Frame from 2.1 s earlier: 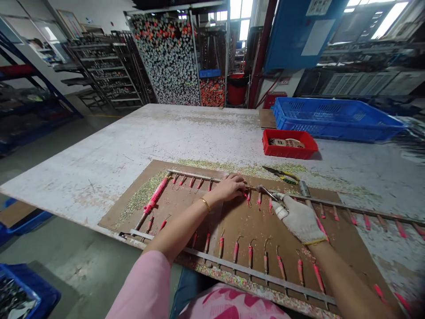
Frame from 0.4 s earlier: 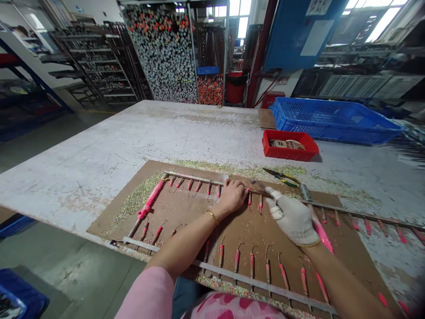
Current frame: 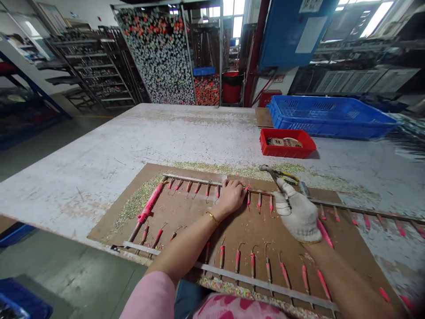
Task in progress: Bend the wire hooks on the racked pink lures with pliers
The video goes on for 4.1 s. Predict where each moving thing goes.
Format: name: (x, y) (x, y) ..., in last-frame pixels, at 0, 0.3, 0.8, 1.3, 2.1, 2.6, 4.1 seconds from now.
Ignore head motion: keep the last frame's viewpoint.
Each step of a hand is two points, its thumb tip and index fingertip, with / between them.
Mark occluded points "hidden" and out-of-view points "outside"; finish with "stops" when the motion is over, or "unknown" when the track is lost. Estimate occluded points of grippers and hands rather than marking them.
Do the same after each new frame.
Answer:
metal hand tool with bent tip: (276, 179) (269, 184) (258, 194) (263, 186) (260, 191) (267, 189) (262, 199)

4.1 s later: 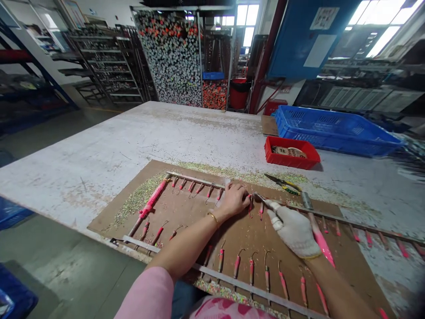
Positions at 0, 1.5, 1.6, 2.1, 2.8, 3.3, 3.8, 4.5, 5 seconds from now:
metal hand tool with bent tip: (266, 203) (264, 199) (265, 199) (278, 194) (264, 201) (280, 191) (267, 203) (273, 198) (264, 200)
right hand: (272, 208)/(267, 199) (274, 206)/(273, 196) (276, 206)/(274, 195) (278, 206)/(278, 194) (274, 210)/(271, 198) (278, 209)/(277, 197) (276, 211)/(271, 199) (278, 209)/(276, 197) (276, 211)/(270, 199)

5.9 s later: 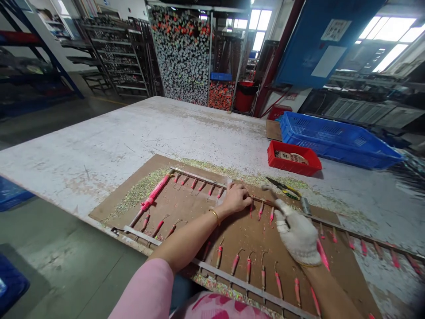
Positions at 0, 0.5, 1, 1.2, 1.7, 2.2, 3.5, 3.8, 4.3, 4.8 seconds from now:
metal hand tool with bent tip: (275, 198) (274, 203) (266, 205) (283, 196) (267, 207) (268, 204) (267, 205) (266, 206) (280, 198) (266, 205)

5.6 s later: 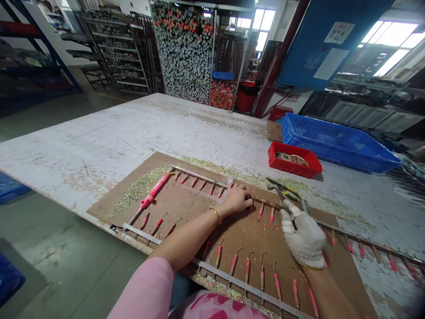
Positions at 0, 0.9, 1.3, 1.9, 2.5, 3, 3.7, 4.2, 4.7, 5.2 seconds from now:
metal hand tool with bent tip: (281, 197) (273, 206) (284, 197) (273, 203) (265, 207) (267, 206) (267, 207) (268, 205) (273, 207) (268, 204)
right hand: (281, 212)/(280, 201) (279, 214)/(276, 203) (282, 212)/(282, 200) (277, 213)/(275, 203) (271, 217)/(266, 206) (276, 213)/(272, 204) stops

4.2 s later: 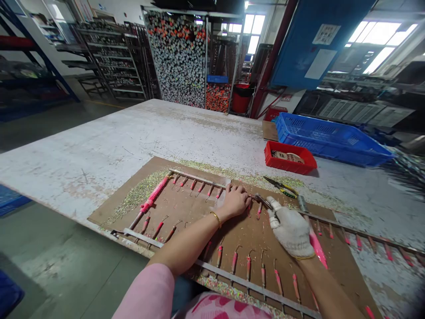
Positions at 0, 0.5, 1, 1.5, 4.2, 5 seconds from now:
metal hand tool with bent tip: (266, 204) (270, 205) (266, 203) (274, 197) (361, 270) (343, 260)
left hand: (251, 199)/(247, 201) (251, 198)/(247, 201) (251, 198)/(247, 200) (251, 198)/(247, 200) (237, 192)/(244, 192) (226, 189)/(231, 192)
right hand: (273, 211)/(270, 200) (276, 211)/(273, 202) (275, 212)/(271, 201) (276, 210)/(274, 199) (368, 279)/(364, 273) (341, 269)/(339, 261)

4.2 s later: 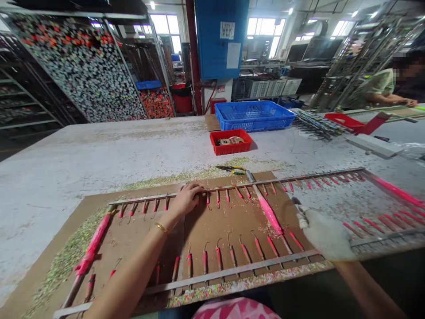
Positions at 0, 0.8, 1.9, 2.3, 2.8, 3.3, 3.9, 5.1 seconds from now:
metal hand tool with bent tip: (299, 209) (287, 209) (235, 200) (216, 203) (220, 206) (221, 194) (217, 199) (219, 191)
left hand: (196, 196)/(204, 192) (185, 198)/(192, 198) (188, 204)/(187, 203) (180, 210)/(185, 210) (193, 206)/(196, 204) (198, 201)/(198, 200) (199, 200)/(199, 202) (199, 200)/(199, 204)
right hand: (304, 214)/(302, 210) (287, 217)/(287, 211) (237, 206)/(235, 197) (219, 207)/(217, 200) (224, 210)/(224, 203) (226, 200)/(225, 192) (222, 204)/(219, 196) (223, 206)/(219, 195)

